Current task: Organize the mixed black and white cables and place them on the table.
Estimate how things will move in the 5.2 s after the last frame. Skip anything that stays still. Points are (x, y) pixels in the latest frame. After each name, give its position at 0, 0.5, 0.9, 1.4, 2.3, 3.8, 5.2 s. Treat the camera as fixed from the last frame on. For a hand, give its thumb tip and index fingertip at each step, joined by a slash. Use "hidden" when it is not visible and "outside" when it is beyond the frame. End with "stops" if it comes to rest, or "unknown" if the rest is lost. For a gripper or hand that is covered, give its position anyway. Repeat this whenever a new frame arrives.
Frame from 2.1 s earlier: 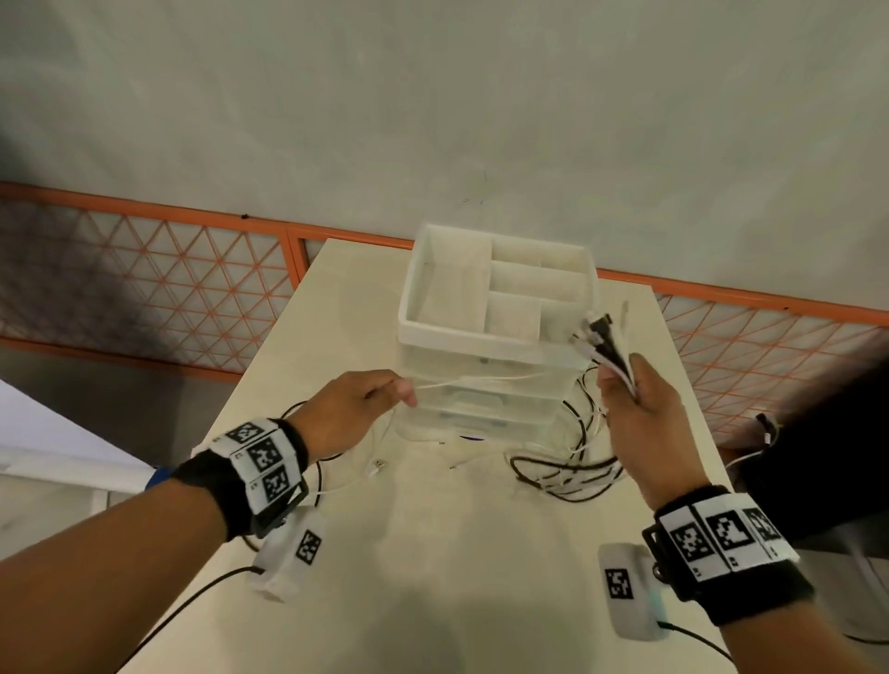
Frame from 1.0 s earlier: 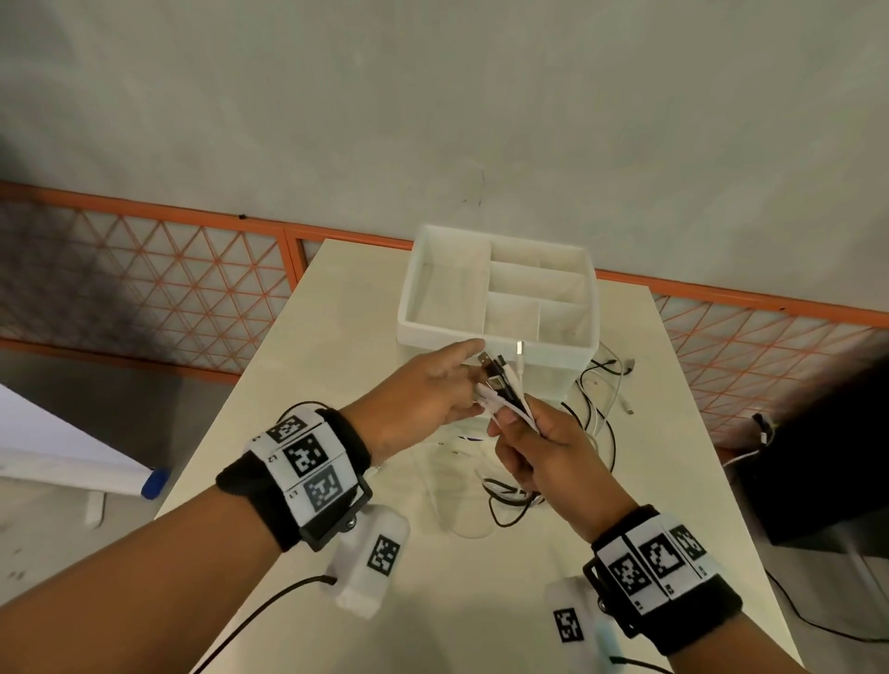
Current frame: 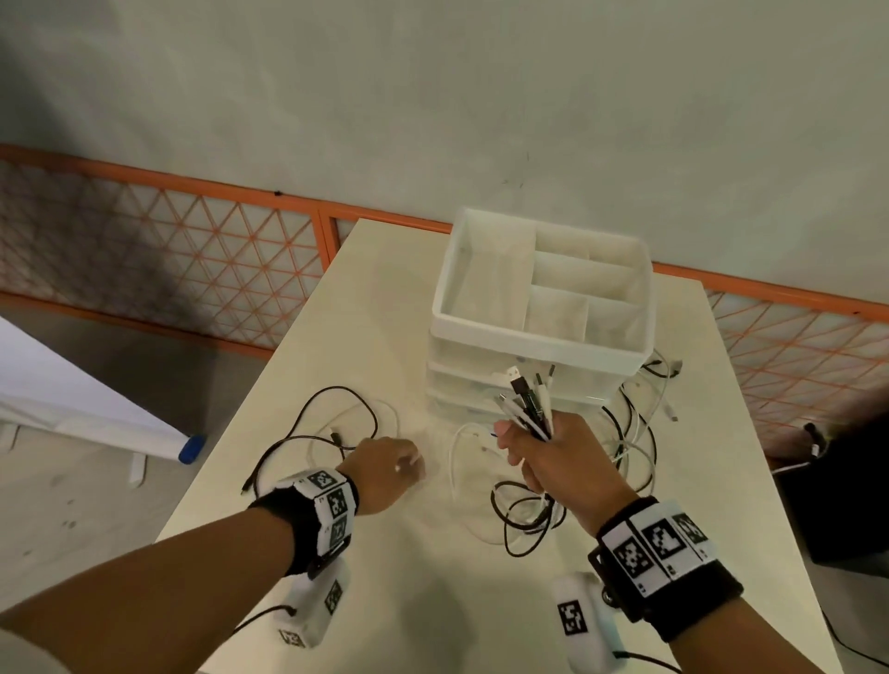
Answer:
bundle of black and white cables: (542, 486) (575, 463) (636, 477) (637, 488) (584, 490) (533, 499) (543, 490)
single black cable: (317, 424) (317, 424) (317, 424) (317, 424) (317, 424) (352, 436) hidden
single white cable: (382, 424) (462, 389) (502, 406) (501, 427) (511, 422) hidden hidden
left hand: (416, 472)/(417, 469) (443, 391)/(456, 409) (465, 399)/(484, 406) (458, 415)/(469, 435) (481, 401)/(491, 412) (363, 477)/(357, 476) (554, 383)/(527, 397)
right hand: (500, 422)/(502, 447) (550, 380)/(557, 419) (633, 392)/(628, 405) (653, 418)/(636, 427) (566, 422)/(549, 445) (487, 440)/(497, 470) (497, 446)/(488, 435)

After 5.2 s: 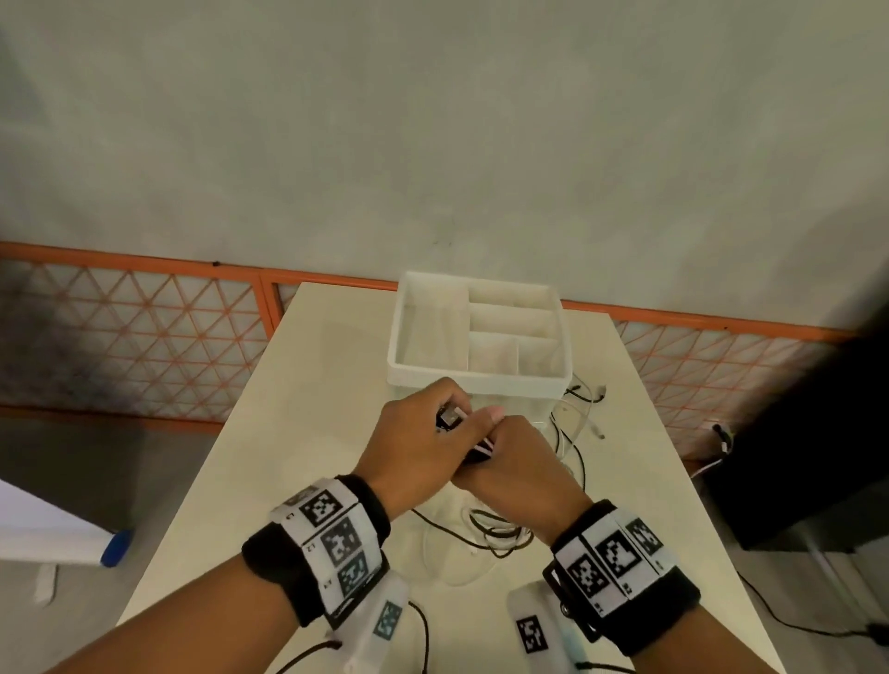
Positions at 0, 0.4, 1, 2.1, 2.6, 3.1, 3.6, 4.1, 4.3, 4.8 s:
bundle of black and white cables: (500, 500) (509, 389) (568, 324) (530, 381) (449, 347) (460, 355) (514, 351) (471, 352) (490, 356) (450, 420)
left hand: (497, 409)/(478, 424) (448, 350)/(434, 378) (552, 232)/(543, 280) (504, 341)/(505, 377) (415, 355)/(431, 347) (385, 325)/(386, 339) (420, 331)/(408, 353) (380, 290)/(382, 280) (389, 295)/(392, 306) (420, 360)/(429, 331)
right hand: (458, 471)/(449, 462) (509, 401)/(520, 405) (585, 377)/(608, 398) (498, 408)/(502, 360) (472, 347)/(477, 344) (524, 397)/(555, 413) (610, 361)/(592, 371) (573, 442)/(592, 425) (634, 378)/(662, 364) (553, 427)/(538, 395)

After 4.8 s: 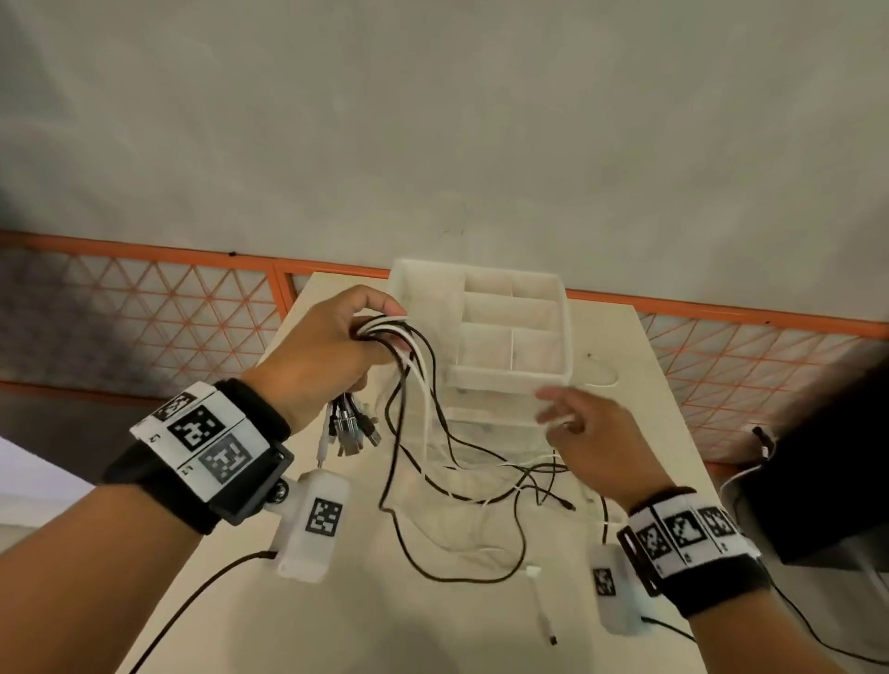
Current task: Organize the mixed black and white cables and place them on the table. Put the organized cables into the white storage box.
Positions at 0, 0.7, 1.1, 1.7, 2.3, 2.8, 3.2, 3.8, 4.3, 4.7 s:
bundle of black and white cables: (424, 417) (441, 396) (442, 414) (465, 355) (465, 380) (517, 315) (504, 336) (487, 334) (469, 339) (480, 324)
left hand: (394, 352)/(403, 320) (378, 322)/(397, 335) (414, 308)/(426, 313) (356, 360)/(367, 391) (373, 403)/(400, 464) (491, 273)/(489, 317) (445, 320)/(443, 360) (429, 289)/(433, 322) (412, 267)/(417, 302) (395, 266)/(410, 298)
right hand: (548, 427)/(533, 392) (537, 351)/(535, 354) (449, 402)/(485, 300) (557, 351)/(541, 341) (521, 350)/(536, 322) (505, 365)/(530, 367) (554, 360)/(580, 361) (546, 410)/(534, 424) (531, 467)/(549, 495) (570, 426)/(547, 410)

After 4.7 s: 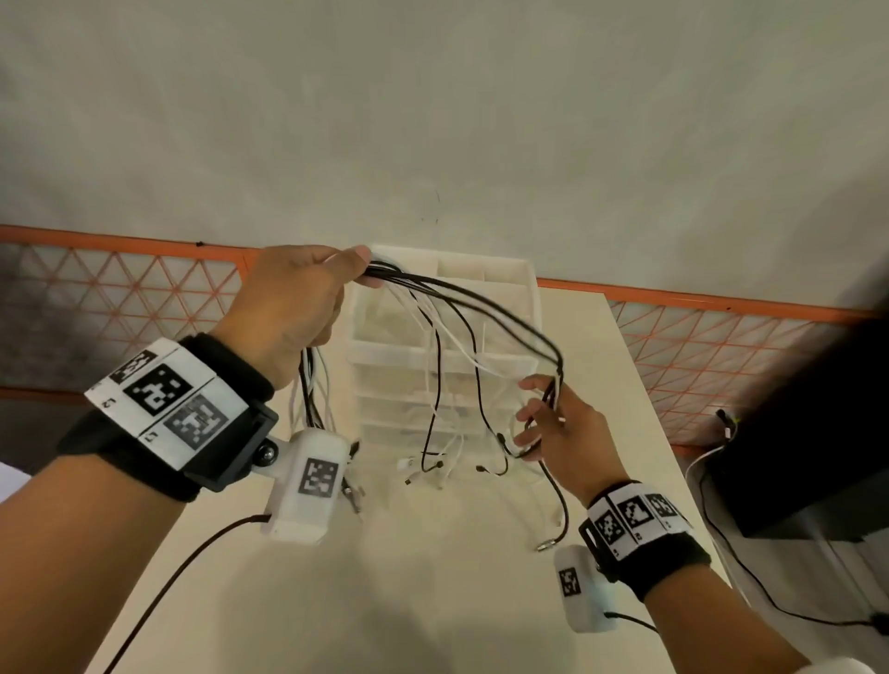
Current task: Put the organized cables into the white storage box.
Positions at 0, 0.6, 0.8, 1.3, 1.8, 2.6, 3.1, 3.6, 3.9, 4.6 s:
bundle of black and white cables: (451, 306) (443, 309) (446, 314) (455, 343) (456, 324) (476, 355) (493, 358) (492, 342) (499, 353) (491, 501)
left hand: (364, 246)/(380, 278) (373, 237)/(374, 273) (373, 250)/(357, 295) (448, 308)/(418, 351) (421, 273)/(400, 321) (458, 291)/(418, 336) (456, 318)/(438, 391) (381, 371)/(359, 444) (382, 357)/(334, 412) (420, 390)/(391, 445)
right hand: (541, 406)/(518, 391) (523, 440)/(531, 468) (512, 462)/(535, 441) (437, 342)/(443, 321) (511, 441)/(516, 451) (493, 369)/(516, 290) (528, 361)/(544, 392) (595, 261)/(588, 261) (617, 284)/(601, 275) (568, 467)/(552, 441)

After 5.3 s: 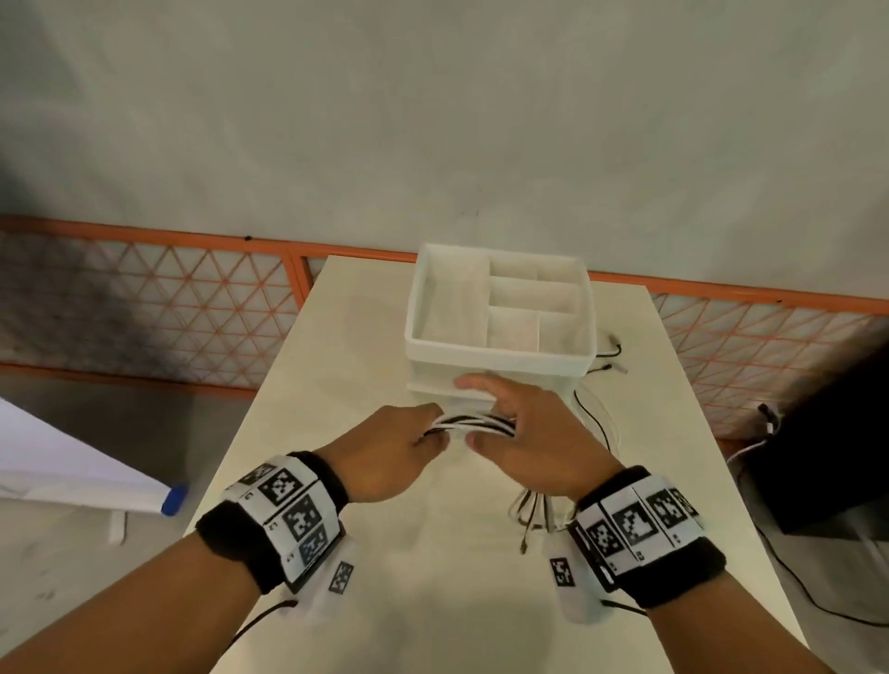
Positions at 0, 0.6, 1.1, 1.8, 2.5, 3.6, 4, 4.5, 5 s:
bundle of black and white cables: (479, 428) (486, 389) (491, 410) (503, 409) (492, 361) (503, 354) (498, 352) (497, 321) (482, 319)
left hand: (444, 433)/(448, 444) (403, 295)/(455, 345) (429, 352)/(443, 364) (445, 347)/(442, 363) (479, 290)/(476, 364) (471, 311)/(459, 351) (459, 295)/(446, 326) (456, 309)/(440, 338) (519, 286)/(511, 360)
right hand: (468, 432)/(451, 386) (463, 350)/(446, 333) (441, 363)/(440, 347) (470, 359)/(470, 397) (466, 361)/(470, 348) (520, 362)/(519, 355) (494, 384)/(515, 307) (516, 353)/(509, 368) (501, 332)/(490, 300)

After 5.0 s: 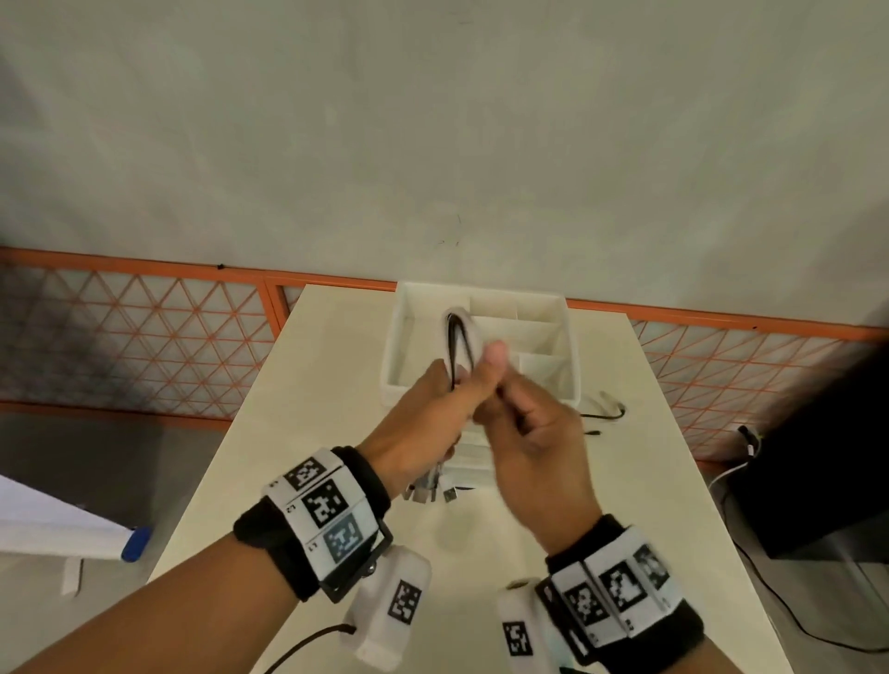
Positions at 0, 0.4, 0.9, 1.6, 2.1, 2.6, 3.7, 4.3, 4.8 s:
bundle of black and white cables: (461, 375) (443, 405) (461, 420) (433, 380) (443, 430) (433, 393) (447, 419) (407, 389) (459, 451)
left hand: (499, 346)/(493, 414) (471, 408)/(470, 433) (486, 430)/(458, 452) (454, 339)/(454, 396) (473, 475)/(449, 461) (421, 404)/(424, 421) (478, 463)/(473, 444) (438, 381)/(450, 357) (496, 473)/(474, 476)
right hand: (481, 389)/(469, 354) (493, 396)/(480, 350) (495, 385)/(462, 366) (433, 471)/(430, 400) (492, 452)/(523, 470) (521, 391)/(536, 436) (478, 386)/(442, 350) (436, 474)/(467, 499) (512, 445)/(529, 463)

